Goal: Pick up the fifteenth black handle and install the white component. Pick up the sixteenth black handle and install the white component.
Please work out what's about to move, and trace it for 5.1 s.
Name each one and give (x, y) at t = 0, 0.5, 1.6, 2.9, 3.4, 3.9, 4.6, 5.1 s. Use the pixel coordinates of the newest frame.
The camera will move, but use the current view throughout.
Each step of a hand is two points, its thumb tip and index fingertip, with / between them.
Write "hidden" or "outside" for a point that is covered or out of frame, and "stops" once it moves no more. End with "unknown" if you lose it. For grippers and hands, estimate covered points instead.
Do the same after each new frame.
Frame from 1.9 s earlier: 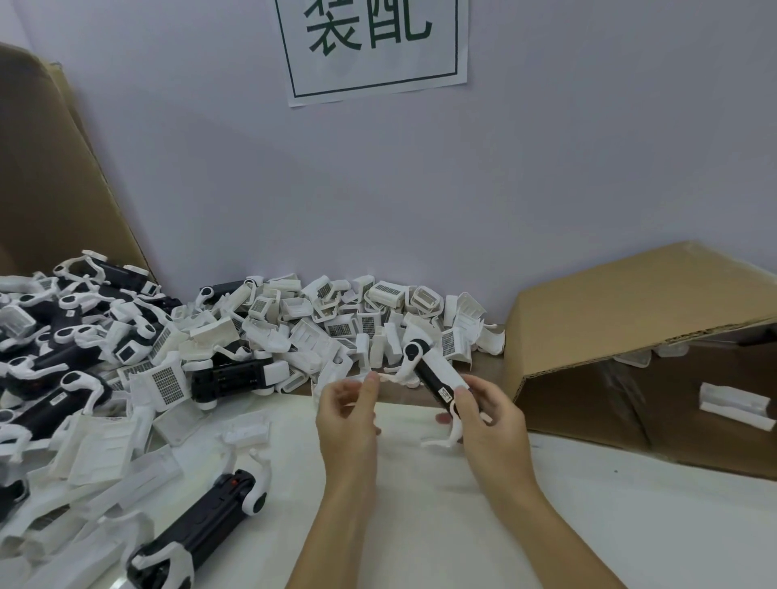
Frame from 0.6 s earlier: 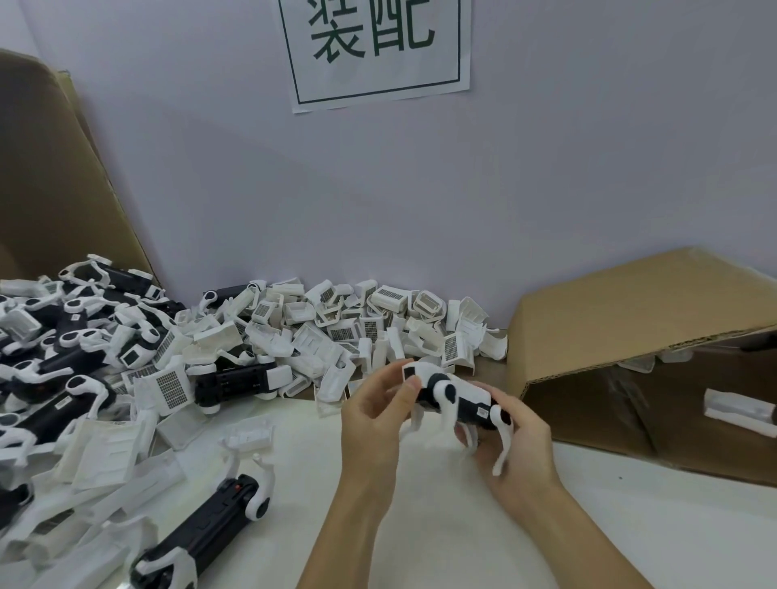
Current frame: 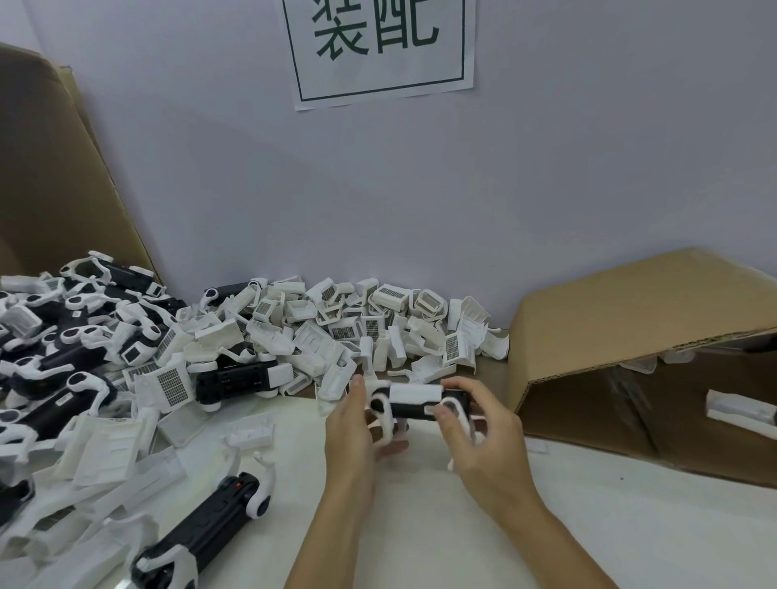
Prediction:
black handle with white legs: (419, 402) (418, 386) (515, 295) hidden hidden hidden hidden hidden
black handle with white legs: (238, 380) (238, 380) (238, 380) (238, 380) (247, 378) (279, 319) (396, 394) (428, 396)
left hand: (361, 376)/(387, 386) (377, 379)/(394, 390) (378, 392)/(395, 391) (383, 371)/(385, 361) (234, 394)/(243, 354) (289, 351)/(266, 319) (386, 380)/(409, 391) (434, 389)/(436, 381)
right hand: (436, 407)/(437, 388) (422, 410)/(446, 393) (521, 303)/(501, 296) (460, 422)/(439, 412) (458, 424)/(437, 412) (458, 428)/(436, 415) (425, 434)/(411, 414) (408, 432)/(425, 393)

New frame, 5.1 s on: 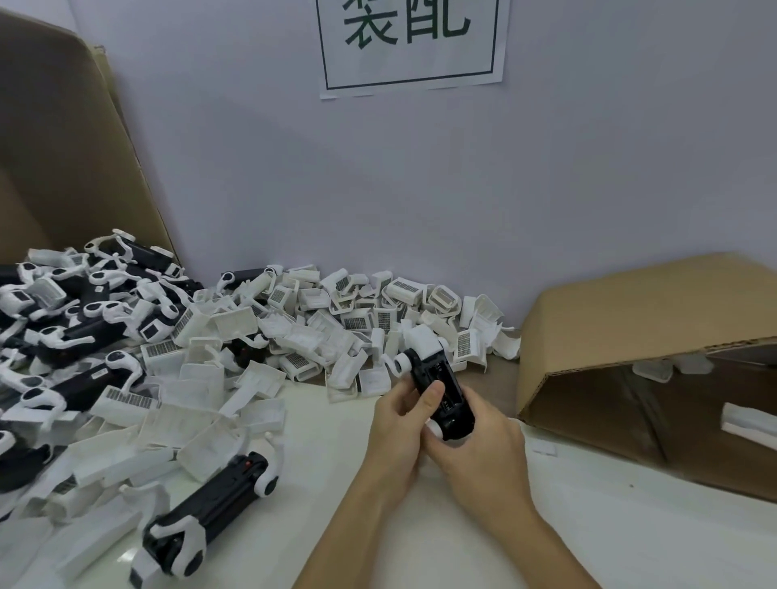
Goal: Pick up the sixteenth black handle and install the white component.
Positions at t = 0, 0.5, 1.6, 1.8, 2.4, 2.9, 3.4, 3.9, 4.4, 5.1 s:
black handle with white legs: (439, 389) (440, 385) (441, 375) (390, 371) (404, 398) (414, 383) (432, 380) stops
left hand: (445, 383)/(447, 375) (439, 386)/(441, 368) (432, 398)/(442, 374) (384, 371)/(386, 356) (399, 360)/(417, 375) (398, 364)/(436, 375) (417, 370)/(435, 375) (417, 371)/(436, 379) (421, 372)/(438, 376) (425, 373)/(444, 381)
right hand: (417, 424)/(435, 387) (423, 424)/(434, 376) (446, 397)/(478, 355) (468, 394)/(481, 353) (480, 393)/(470, 371) (453, 430)/(429, 400) (442, 410)/(432, 414) (446, 420)/(432, 413) (442, 415)/(433, 414) (438, 409)/(435, 404)

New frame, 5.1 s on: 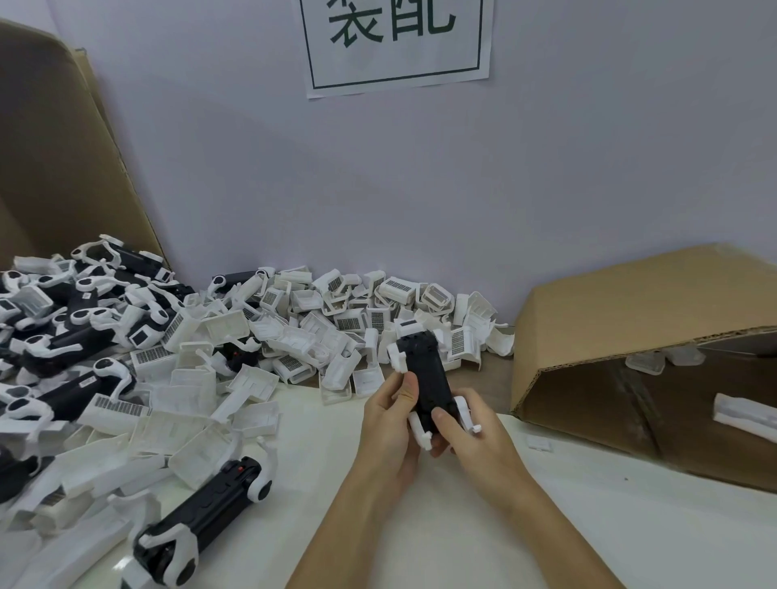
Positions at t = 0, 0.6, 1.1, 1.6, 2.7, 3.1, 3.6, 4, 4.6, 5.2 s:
black handle with white legs: (429, 380) (426, 381) (426, 383) (426, 377) (385, 382) (405, 371) (367, 368) (322, 372) (329, 368) (382, 374)
left hand: (418, 372)/(437, 379) (414, 370)/(432, 381) (411, 370)/(426, 383) (422, 372)/(431, 382) (378, 378)/(412, 371) (417, 372)/(397, 367) (349, 358)/(368, 365) (297, 365)/(318, 370) (307, 359)/(323, 363) (365, 362)/(382, 369)
right hand: (431, 407)/(428, 402) (439, 424)/(431, 412) (429, 416)/(425, 402) (434, 418)/(438, 385) (471, 395)/(480, 352) (469, 397)/(476, 359) (468, 406)/(456, 378) (403, 389)/(412, 375) (373, 374)/(401, 356) (456, 415)/(464, 407)

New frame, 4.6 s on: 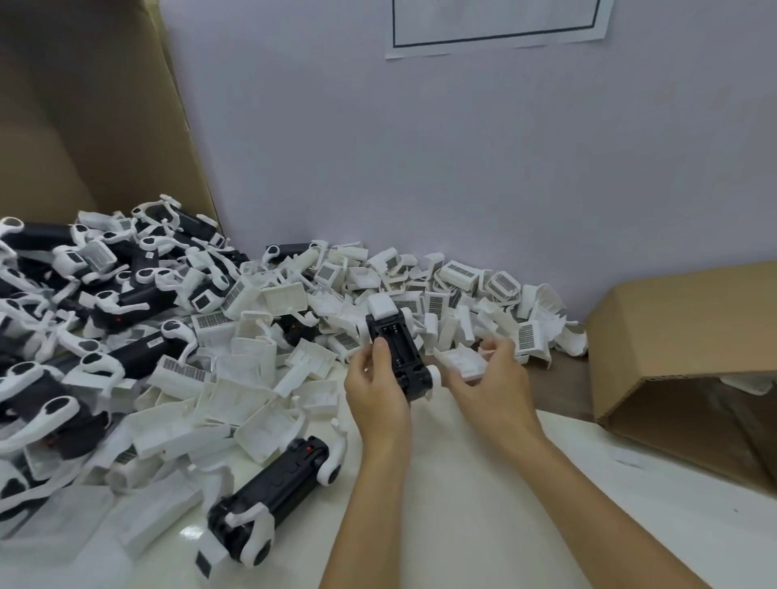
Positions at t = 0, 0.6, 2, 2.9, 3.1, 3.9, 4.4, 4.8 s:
black handle with white legs: (398, 352) (456, 364) (533, 387) (522, 395) (538, 402) (534, 393) (529, 381) (530, 388)
white cover with grille: hidden (542, 416) (541, 390) (521, 396) (538, 405) (535, 391) (530, 376) (531, 382)
left hand: (376, 341)/(391, 347) (438, 350)/(456, 359) (531, 374)/(543, 358) (510, 365)/(534, 378) (525, 370)/(544, 383) (527, 373)/(549, 379) (527, 388)/(538, 369) (538, 389)/(539, 374)
right hand: (441, 363)/(472, 346) (539, 418)/(547, 410) (528, 379)/(546, 379) (536, 379)/(518, 381) (556, 374)/(516, 387) (551, 375)/(516, 379) (545, 382)/(524, 367) (547, 381)/(526, 374)

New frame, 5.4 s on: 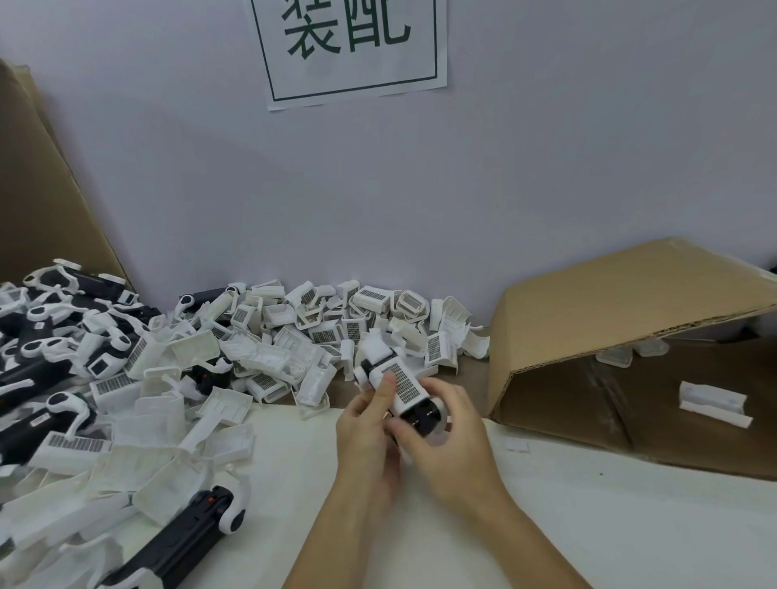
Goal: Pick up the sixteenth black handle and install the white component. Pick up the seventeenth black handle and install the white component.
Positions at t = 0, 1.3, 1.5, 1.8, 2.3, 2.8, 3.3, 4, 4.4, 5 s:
black handle with white legs: (399, 387) (421, 401) (423, 399) (427, 393) (402, 392) (386, 393) (418, 364) hidden hidden hidden
black handle with white legs: (175, 543) (175, 543) (175, 543) (175, 543) (175, 543) (175, 543) (175, 543) (175, 543) (175, 543) (169, 566)
white cover with grille: (401, 385) (428, 385) (433, 383) (436, 381) (411, 384) (390, 384) hidden hidden hidden hidden
left hand: (400, 377)/(405, 383) (376, 374)/(381, 356) (381, 371)/(380, 353) (380, 374)/(380, 361) (367, 367)/(360, 358) (392, 387)/(383, 379) (317, 373)/(314, 362) (355, 403)/(367, 390) (382, 394)/(392, 391) (230, 534)/(226, 471)
right hand: (394, 412)/(412, 382) (452, 382)/(430, 400) (455, 381)/(437, 398) (461, 385)/(438, 382) (426, 406)/(423, 383) (394, 413)/(401, 392) (427, 364)/(414, 371) (434, 428)/(411, 414) (440, 424)/(415, 415) (441, 427)/(417, 414)

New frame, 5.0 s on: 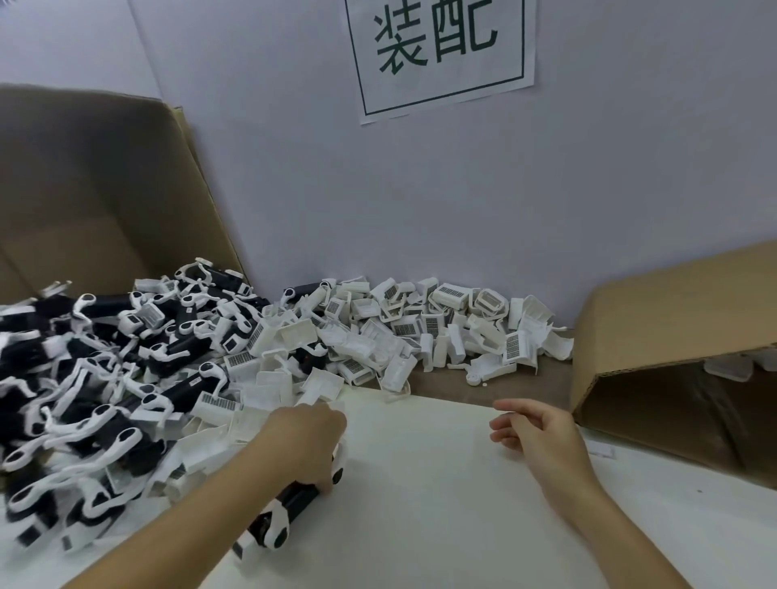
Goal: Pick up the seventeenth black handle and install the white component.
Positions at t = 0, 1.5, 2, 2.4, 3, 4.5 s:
black handle with white legs: (291, 500) (425, 394) (447, 398) (441, 398) (478, 412) (421, 391)
left hand: (330, 487)/(326, 437) (452, 382)/(454, 380) (469, 386)/(471, 381) (474, 396)/(472, 388) (466, 434)/(483, 413) (424, 379)/(446, 379)
right hand: (517, 422)/(493, 407) (443, 441)/(469, 368) (448, 437)/(463, 394) (451, 446)/(460, 405) (468, 413)/(487, 380) (464, 425)/(445, 412)

